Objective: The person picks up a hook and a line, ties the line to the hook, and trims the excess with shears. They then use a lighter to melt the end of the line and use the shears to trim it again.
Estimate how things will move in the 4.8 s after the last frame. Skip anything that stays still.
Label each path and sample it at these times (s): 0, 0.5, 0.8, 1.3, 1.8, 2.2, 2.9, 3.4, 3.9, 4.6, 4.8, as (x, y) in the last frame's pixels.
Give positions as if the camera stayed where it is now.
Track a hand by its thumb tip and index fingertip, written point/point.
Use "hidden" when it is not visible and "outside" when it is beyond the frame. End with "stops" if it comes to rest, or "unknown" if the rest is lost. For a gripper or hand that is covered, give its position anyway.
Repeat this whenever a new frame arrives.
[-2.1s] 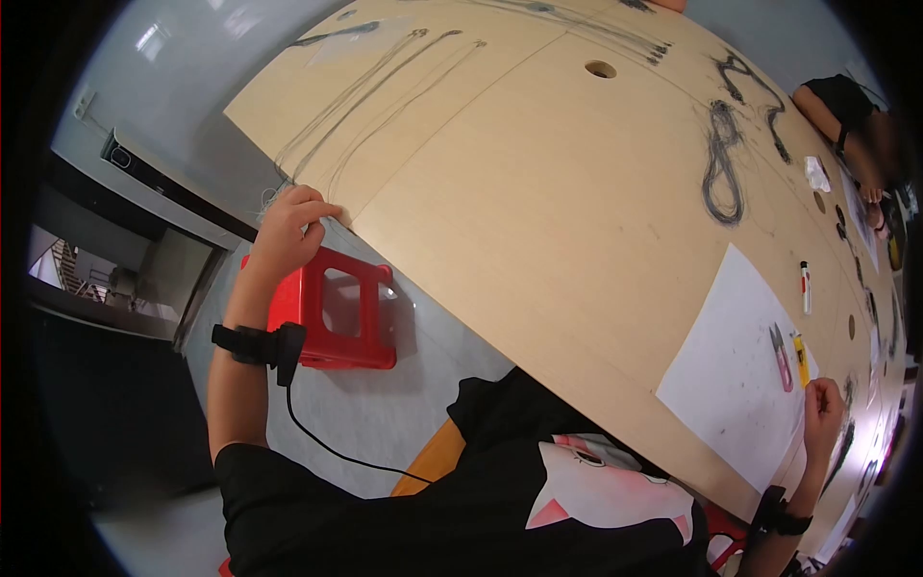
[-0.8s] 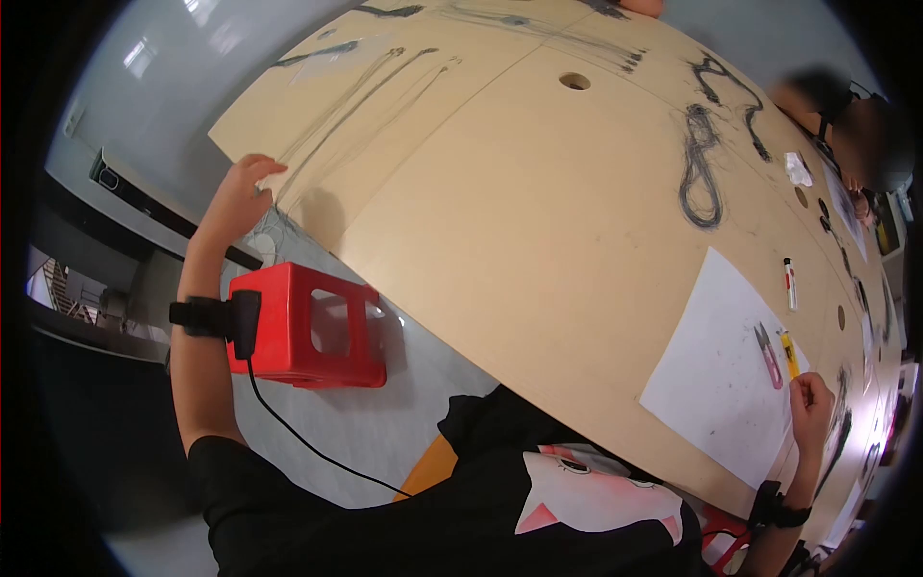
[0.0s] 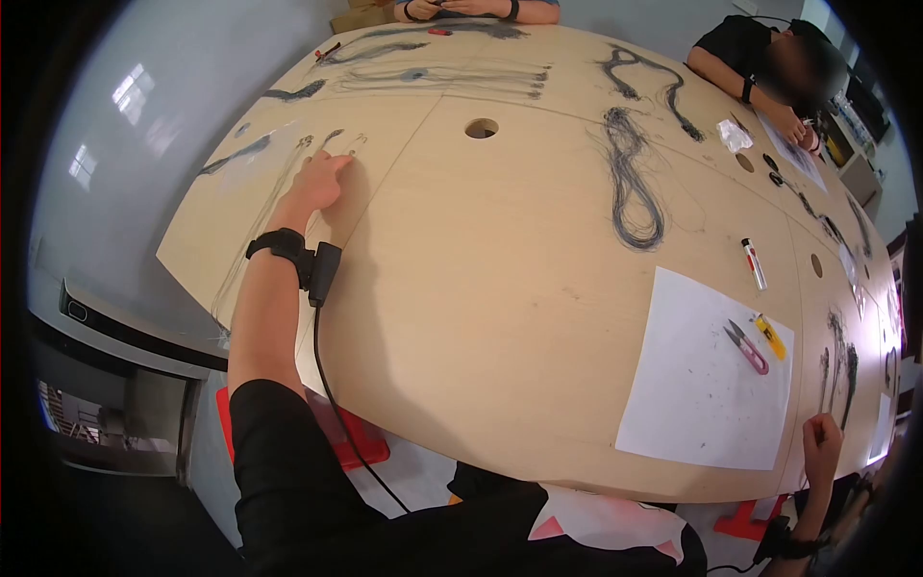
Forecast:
fishing hook with thin line: hidden hidden hidden hidden hidden hidden (835, 361) (830, 369) (780, 375) (756, 362) (756, 364)
left hand: (331, 177)/(348, 159) (326, 176)/(347, 158) (335, 170)/(349, 150) (360, 217)/(392, 171) (714, 499)/(741, 445) (757, 439)/(772, 424) (729, 419)/(738, 411) (773, 388)/(785, 359) (777, 378)/(779, 376) (756, 362)/(752, 364) (752, 368)/(751, 368)
right hand: (812, 423)/(814, 432) (808, 419)/(811, 424) (806, 429)/(809, 433) (827, 399)/(829, 395) (855, 379)/(855, 376) (833, 372)/(832, 369) (838, 363)/(836, 367) (840, 365)/(832, 373) (787, 375)/(778, 389) (763, 363)/(755, 355) (764, 367)/(754, 359)

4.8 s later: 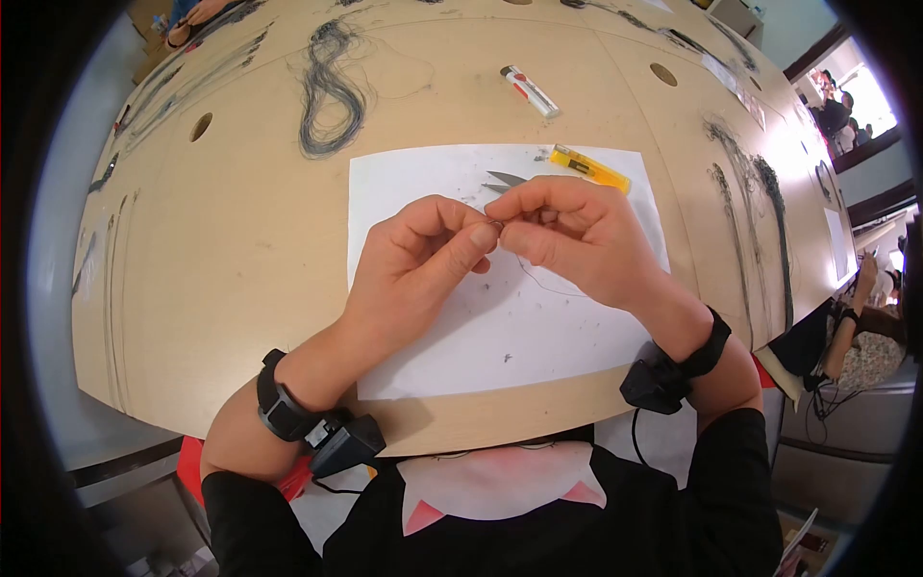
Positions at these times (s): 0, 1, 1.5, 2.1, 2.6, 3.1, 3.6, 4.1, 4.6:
fishing hook with thin line: (498, 225) (501, 228) (500, 229) (503, 234) (498, 234) (499, 232) (506, 235) (499, 230) (450, 192)
left hand: (483, 235)/(492, 235) (485, 235)/(492, 233) (484, 238)/(492, 235) (485, 240)/(492, 245) (482, 240)/(489, 244) (506, 257)/(511, 248) (498, 256)/(509, 256) (488, 248)/(497, 247) (443, 206)/(453, 226)
right hand: (513, 225)/(497, 216) (519, 232)/(529, 209) (516, 236)/(513, 210) (519, 237)/(516, 233) (518, 237)/(514, 232) (517, 241)/(519, 239) (518, 242)/(523, 239) (522, 234)/(517, 235) (596, 164)/(594, 148)

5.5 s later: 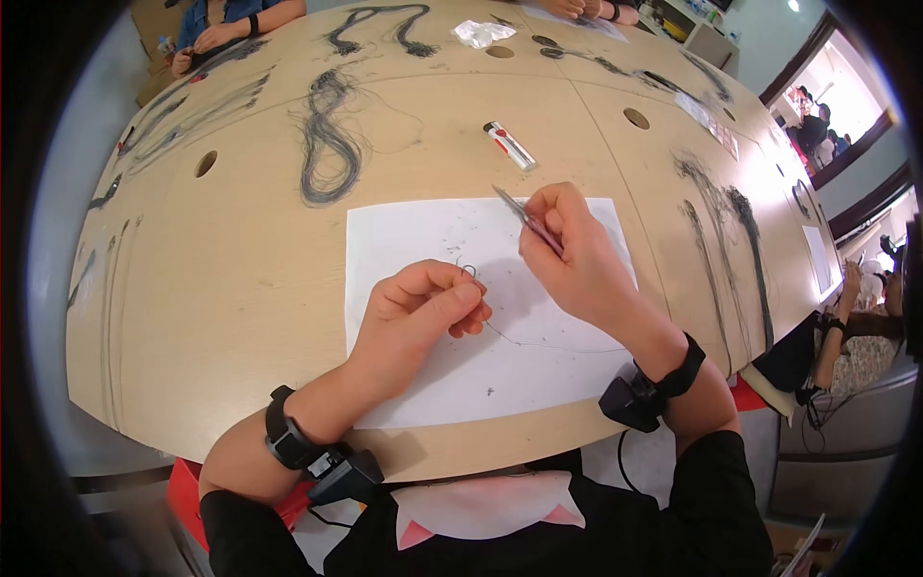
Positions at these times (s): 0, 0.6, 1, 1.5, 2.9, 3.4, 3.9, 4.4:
fishing hook with thin line: (470, 273) (483, 293) (478, 287) (479, 283) (469, 282) (473, 285) (476, 288) (479, 291)
pink thread shears: (532, 224) (519, 278) (517, 274) (518, 271) (490, 282) (490, 286) (491, 289) (518, 276)
left hand: (465, 288)/(471, 292) (484, 307)/(488, 311) (474, 304)/(479, 303) (466, 294)/(477, 294) (454, 291)/(457, 286) (451, 296)/(457, 290) (456, 297)/(462, 289) (475, 308)/(474, 305)
right hand: (522, 241)/(535, 240) (494, 295)/(498, 287) (494, 288)/(497, 284) (493, 284)/(499, 282) (483, 306)/(481, 273) (484, 311)/(482, 282) (488, 312)/(481, 277) (496, 302)/(491, 265)

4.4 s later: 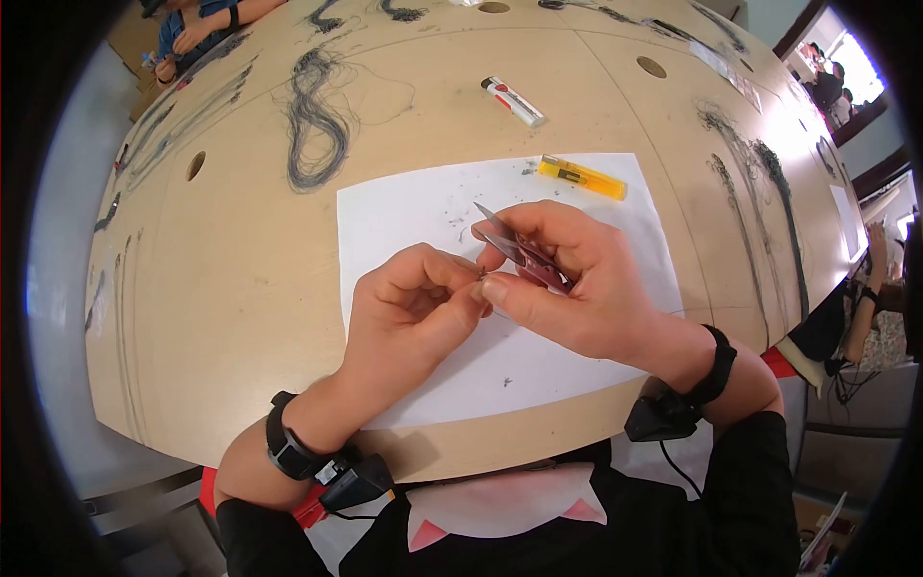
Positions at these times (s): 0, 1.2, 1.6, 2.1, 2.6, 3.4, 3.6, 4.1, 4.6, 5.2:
fishing hook with thin line: (480, 274) (467, 256) (462, 262) (461, 258) (460, 254) (480, 272) (488, 273) (486, 268) (471, 276) (451, 267)
pink thread shears: (525, 255) (517, 264) (502, 266) (499, 267) (498, 271) (526, 251) (530, 249) (533, 251) (532, 266) (503, 272)
left hand: (477, 295)/(475, 291) (458, 276)/(469, 271) (457, 276)/(467, 270) (454, 280)/(464, 270) (455, 284)/(464, 270) (473, 289)/(474, 281) (485, 298)/(484, 289) (476, 288)/(477, 270) (478, 291)/(479, 290) (446, 288)/(460, 266)
right hand: (500, 287)/(493, 241) (497, 295)/(491, 238) (490, 297)/(485, 249) (493, 300)/(494, 266) (495, 300)/(492, 270) (502, 282)/(499, 244) (505, 274)/(502, 240) (504, 272)/(513, 235) (504, 285)/(509, 246) (488, 310)/(474, 256)

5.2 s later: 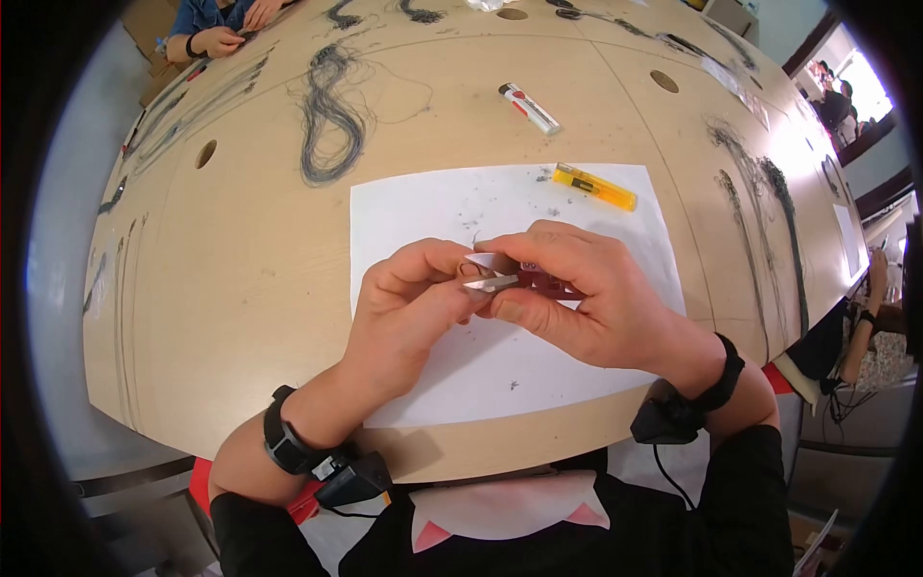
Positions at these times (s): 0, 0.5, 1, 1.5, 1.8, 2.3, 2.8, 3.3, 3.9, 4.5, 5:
fishing hook with thin line: (469, 268) (475, 280) hidden hidden hidden (487, 278) (494, 290) (495, 286) (498, 290) (503, 278) (489, 284)
pink thread shears: (521, 276) (516, 285) (514, 289) (518, 290) (526, 273) (544, 271) (539, 279) (560, 275) (550, 289) (557, 285) (563, 301)
left hand: (462, 289)/(477, 267) (471, 305)/(488, 271) (473, 308)/(489, 286) (475, 310)/(488, 290) (481, 296)/(486, 280) (489, 292)/(484, 289) (492, 307)/(489, 302) (497, 303)/(500, 296) (499, 305)/(505, 300) (510, 315)/(517, 292) (489, 292)/(501, 295)
right hand: (505, 312)/(493, 258) (504, 318)/(495, 263) (505, 323)/(496, 264) (509, 322)/(497, 267) (514, 309)/(506, 254) (517, 297)/(509, 242) (524, 300)/(516, 252) (541, 293)/(538, 232) (535, 303)/(527, 237) (535, 300)/(532, 241) (527, 314)/(528, 254)

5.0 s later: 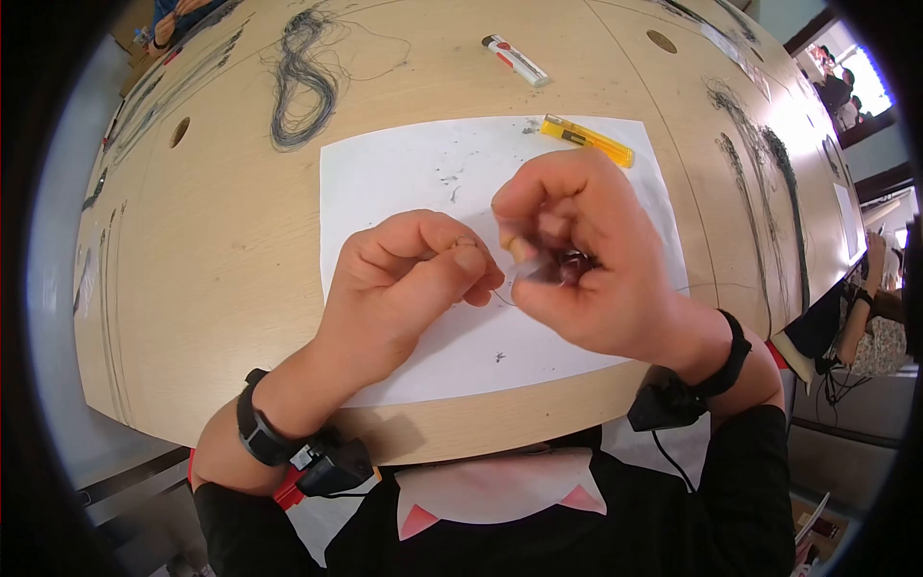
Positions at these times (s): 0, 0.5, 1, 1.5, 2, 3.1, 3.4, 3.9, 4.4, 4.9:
fishing hook with thin line: (464, 244) (448, 232) (453, 237) (453, 230) (453, 222) (467, 228) (458, 223) (462, 234) (458, 228) (454, 223)
pink thread shears: (554, 263) (505, 239) (501, 243) (500, 248) (539, 200) (535, 211) (514, 228) (506, 238) (500, 245) (515, 227)
left hand: (465, 253)/(479, 256) (439, 243)/(459, 237) (457, 250)/(477, 246) (455, 253)/(478, 244) (453, 238)/(468, 240) (461, 246)/(477, 246) (446, 238)/(474, 234) (454, 249)/(479, 242) (453, 254)/(480, 245) (448, 243)/(472, 235)
right hand: (511, 278)/(509, 205) (484, 282)/(473, 221) (491, 279)/(470, 211) (494, 283)/(468, 218) (519, 243)/(489, 169) (514, 252)/(488, 185) (500, 273)/(472, 204) (500, 273)/(469, 215) (498, 277)/(465, 214) (503, 273)/(463, 196)

